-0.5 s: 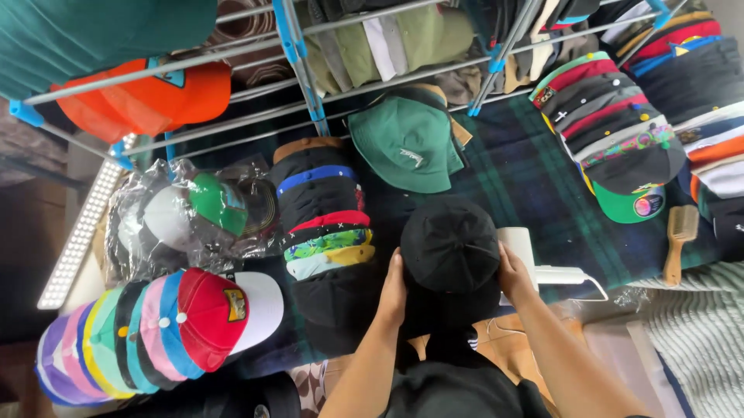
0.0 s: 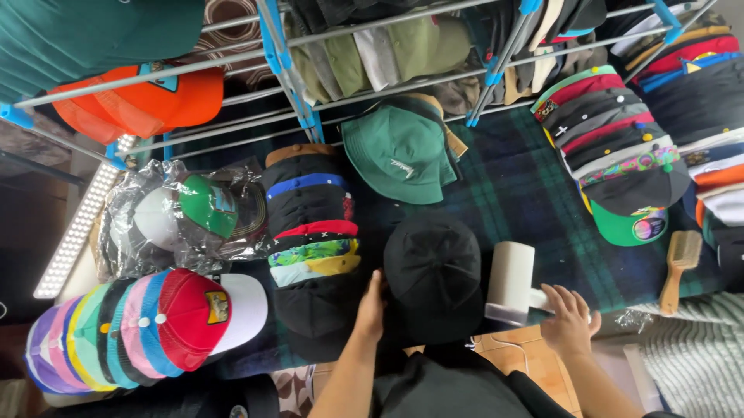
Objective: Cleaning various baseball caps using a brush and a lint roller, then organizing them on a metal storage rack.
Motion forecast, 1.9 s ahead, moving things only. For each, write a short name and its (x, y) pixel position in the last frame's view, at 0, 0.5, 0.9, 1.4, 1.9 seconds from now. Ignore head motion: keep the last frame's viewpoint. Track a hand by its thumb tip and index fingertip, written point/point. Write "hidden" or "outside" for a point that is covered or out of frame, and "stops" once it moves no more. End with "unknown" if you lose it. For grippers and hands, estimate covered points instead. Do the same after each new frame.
white corded handheld steamer: (515, 288) (505, 263) (504, 251) stops
wooden brush: (679, 265) (679, 265) (687, 249) (570, 241) (423, 281)
left hand: (376, 273)/(385, 270) (382, 273)/(384, 275) (386, 267)/(387, 274) (382, 269)/(389, 279) (410, 307)/(405, 319)
right hand: (553, 324)/(543, 288) (552, 279)/(534, 259) (651, 268)/(668, 243) (585, 269)/(590, 231) (467, 292)/(437, 285)

